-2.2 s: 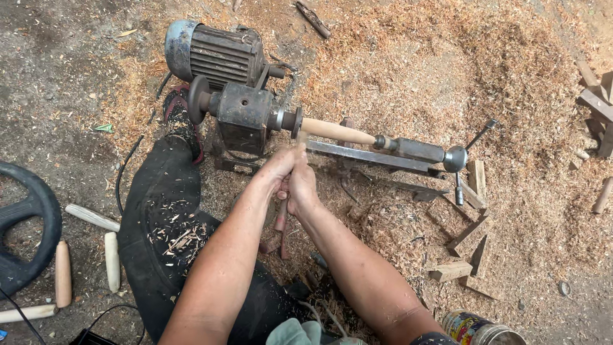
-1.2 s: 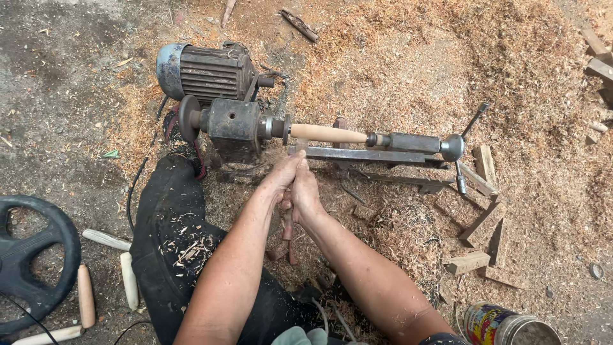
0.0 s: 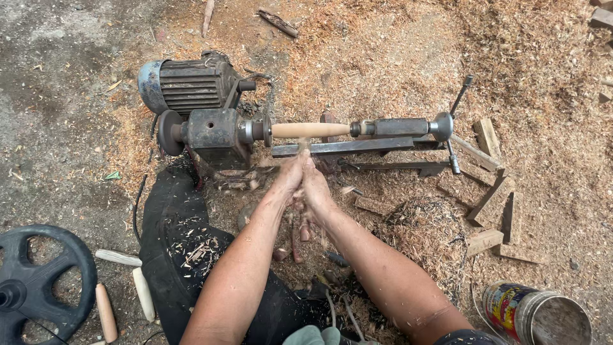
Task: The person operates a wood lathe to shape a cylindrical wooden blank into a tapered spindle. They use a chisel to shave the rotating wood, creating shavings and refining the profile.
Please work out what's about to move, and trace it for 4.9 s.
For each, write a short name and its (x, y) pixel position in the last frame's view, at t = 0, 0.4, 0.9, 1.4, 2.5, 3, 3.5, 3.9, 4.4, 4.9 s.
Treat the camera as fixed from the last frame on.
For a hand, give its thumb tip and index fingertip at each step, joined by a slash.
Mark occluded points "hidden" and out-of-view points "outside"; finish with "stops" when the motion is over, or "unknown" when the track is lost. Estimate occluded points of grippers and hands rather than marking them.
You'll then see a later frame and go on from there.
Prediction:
wide flat chisel with reddish-brown handle: (304, 201) (311, 201) (323, 200) (337, 200) (361, 198) (343, 196) (326, 198) (315, 199) (302, 198) (284, 200)
left hand: (304, 148)/(313, 164) (310, 149)/(318, 164) (321, 148)/(316, 143) (330, 152)/(337, 169) (344, 150)/(356, 160) (330, 148)/(344, 162) (319, 150)/(329, 164) (310, 149)/(321, 163) (297, 149)/(308, 161) (287, 150)/(296, 159)
right hand: (310, 160)/(292, 175) (316, 159)/(298, 171) (328, 162)/(313, 174) (340, 158)/(324, 175) (353, 158)/(345, 173) (338, 158)/(326, 176) (324, 159)/(315, 175) (314, 158)/(301, 174) (300, 156)/(289, 176) (290, 156)/(277, 171)

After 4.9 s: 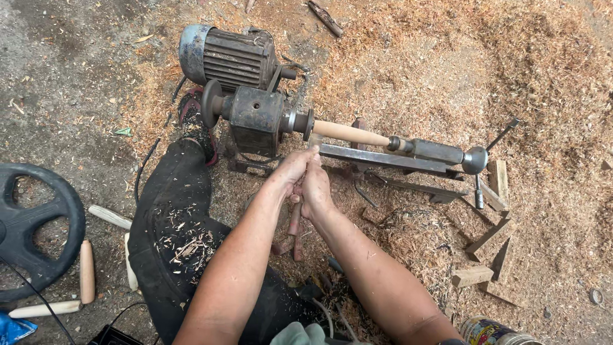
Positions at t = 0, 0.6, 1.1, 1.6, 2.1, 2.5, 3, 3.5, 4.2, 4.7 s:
wide flat chisel with reddish-brown handle: (300, 197) (297, 199) (309, 203) (320, 203) (328, 206) (338, 207) (348, 209) (366, 213) (374, 212) (358, 207)
left hand: (315, 148)/(319, 159) (316, 148)/(322, 155) (321, 150)/(326, 167) (330, 154)/(337, 171) (340, 153)/(336, 162) (346, 155)/(350, 168) (357, 158)/(355, 167) (367, 161)/(370, 173) (370, 162)/(374, 172) (358, 158)/(362, 171)
right hand: (317, 155)/(301, 167) (316, 158)/(300, 162) (328, 160)/(306, 170) (335, 165)/(317, 175) (345, 167)/(325, 177) (354, 168)/(334, 178) (366, 169)/(346, 179) (380, 176)/(363, 186) (383, 171)/(368, 183) (368, 171)/(355, 181)

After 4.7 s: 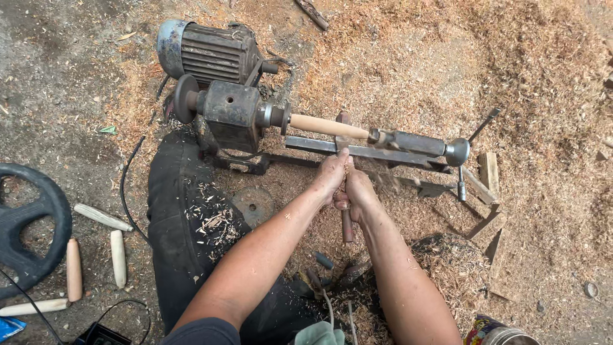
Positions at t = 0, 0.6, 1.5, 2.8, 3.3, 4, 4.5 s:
wide flat chisel with reddish-brown handle: (345, 199) (322, 197) (295, 193) (287, 195) (296, 197) (306, 199) (313, 200)
left hand: (344, 150)/(350, 164) (323, 145)/(328, 158) (303, 140)/(310, 154) (301, 144)/(300, 158) (307, 147)/(310, 153) (318, 149)/(320, 165) (320, 152)/(326, 166)
right hand: (352, 162)/(340, 173) (329, 159)/(317, 170) (304, 156)/(290, 163) (304, 154)/(285, 162) (310, 167)/(297, 167) (323, 163)/(307, 166) (329, 162)/(318, 166)

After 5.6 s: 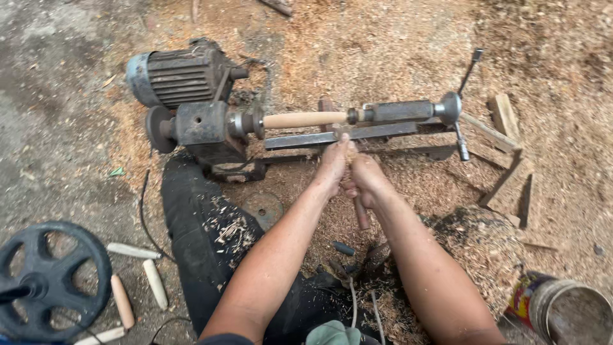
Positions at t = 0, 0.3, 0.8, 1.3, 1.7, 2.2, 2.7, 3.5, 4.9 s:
wide flat chisel with reddish-brown handle: (354, 190) (359, 192) (343, 196) (308, 199) (283, 201) (265, 200) (248, 200) (266, 202) (334, 202)
left hand: (345, 137)/(358, 153) (352, 135)/(364, 148) (342, 137)/(355, 148) (320, 135)/(336, 150) (303, 134)/(317, 148) (292, 134)/(303, 144) (278, 135)/(283, 141) (287, 140)/(296, 152) (342, 153)/(336, 179)
right hand: (355, 156)/(345, 164) (366, 152)/(354, 159) (350, 153)/(340, 162) (328, 151)/(318, 160) (308, 150)/(301, 163) (292, 146)/(282, 159) (283, 147)/(274, 160) (292, 154)/(285, 151) (342, 161)/(341, 182)

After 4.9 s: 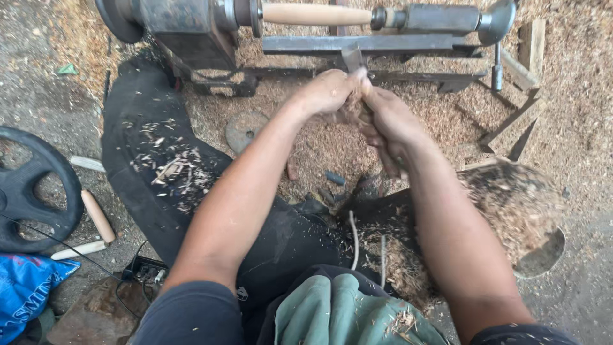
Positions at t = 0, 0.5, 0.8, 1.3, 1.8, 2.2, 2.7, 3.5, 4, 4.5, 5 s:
wide flat chisel with reddish-brown handle: (375, 129) (336, 157) (340, 151) stops
narrow pointed chisel with red handle: (291, 168) (291, 168) (298, 152) (312, 138) (306, 78) (305, 69) (305, 71) (311, 73) (350, 89) (281, 150) (281, 150)
left hand: (364, 75)/(350, 108) (317, 79)/(293, 101) (308, 71)/(288, 98) (316, 69)/(296, 86) (312, 49)/(320, 70) (299, 44)/(319, 58) (295, 40)/(321, 56) (299, 42)/(320, 68) (342, 64)/(344, 99) (332, 45)/(322, 80) (310, 45)/(303, 78)
right hand: (366, 84)/(359, 112) (326, 142)/(326, 136) (288, 160)/(306, 146) (315, 155)/(323, 141) (320, 56)/(308, 80) (306, 52)/(297, 62) (307, 50)/(299, 70) (310, 43)/(310, 69) (353, 88)/(351, 102) (324, 158)/(328, 162) (310, 136)/(307, 133)

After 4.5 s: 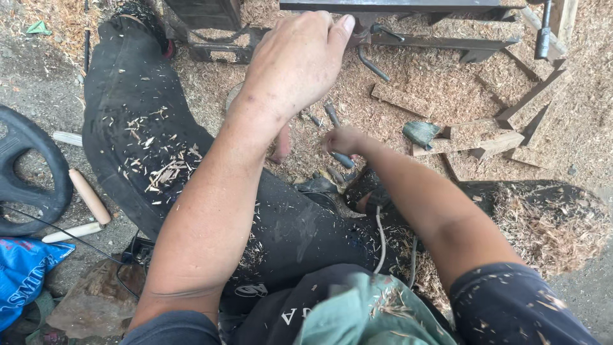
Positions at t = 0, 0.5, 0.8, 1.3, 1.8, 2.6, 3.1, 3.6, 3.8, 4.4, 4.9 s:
slim dark metal chisel: hidden (324, 132) (388, 77) (410, 56) (407, 55) (411, 56) (341, 138) hidden hidden hidden hidden
short turning tool with olive-brown handle: (338, 185) (338, 185) (338, 185) (338, 185) (338, 185) (338, 185) (338, 185) (337, 183) (337, 183) (337, 181) (410, 88)
left hand: (348, 16)/(333, 59) (320, 15)/(309, 56) (374, 44)/(360, 81) (398, 12)/(411, 30) (393, 5)/(408, 26) (397, 6)/(412, 25) (382, 36)/(349, 80) (361, 12)/(341, 50) (354, 14)/(334, 51) (390, 13)/(380, 26) (396, 47)/(375, 86)
right hand: (324, 142)/(328, 145) (310, 120)/(306, 116) (392, 54)/(374, 76) (423, 20)/(410, 38) (414, 16)/(406, 38) (417, 13)/(411, 37) (331, 140)/(335, 146) (307, 130)/(310, 130) (315, 135)/(320, 132) (326, 181)/(334, 178) (401, 72)/(390, 94)

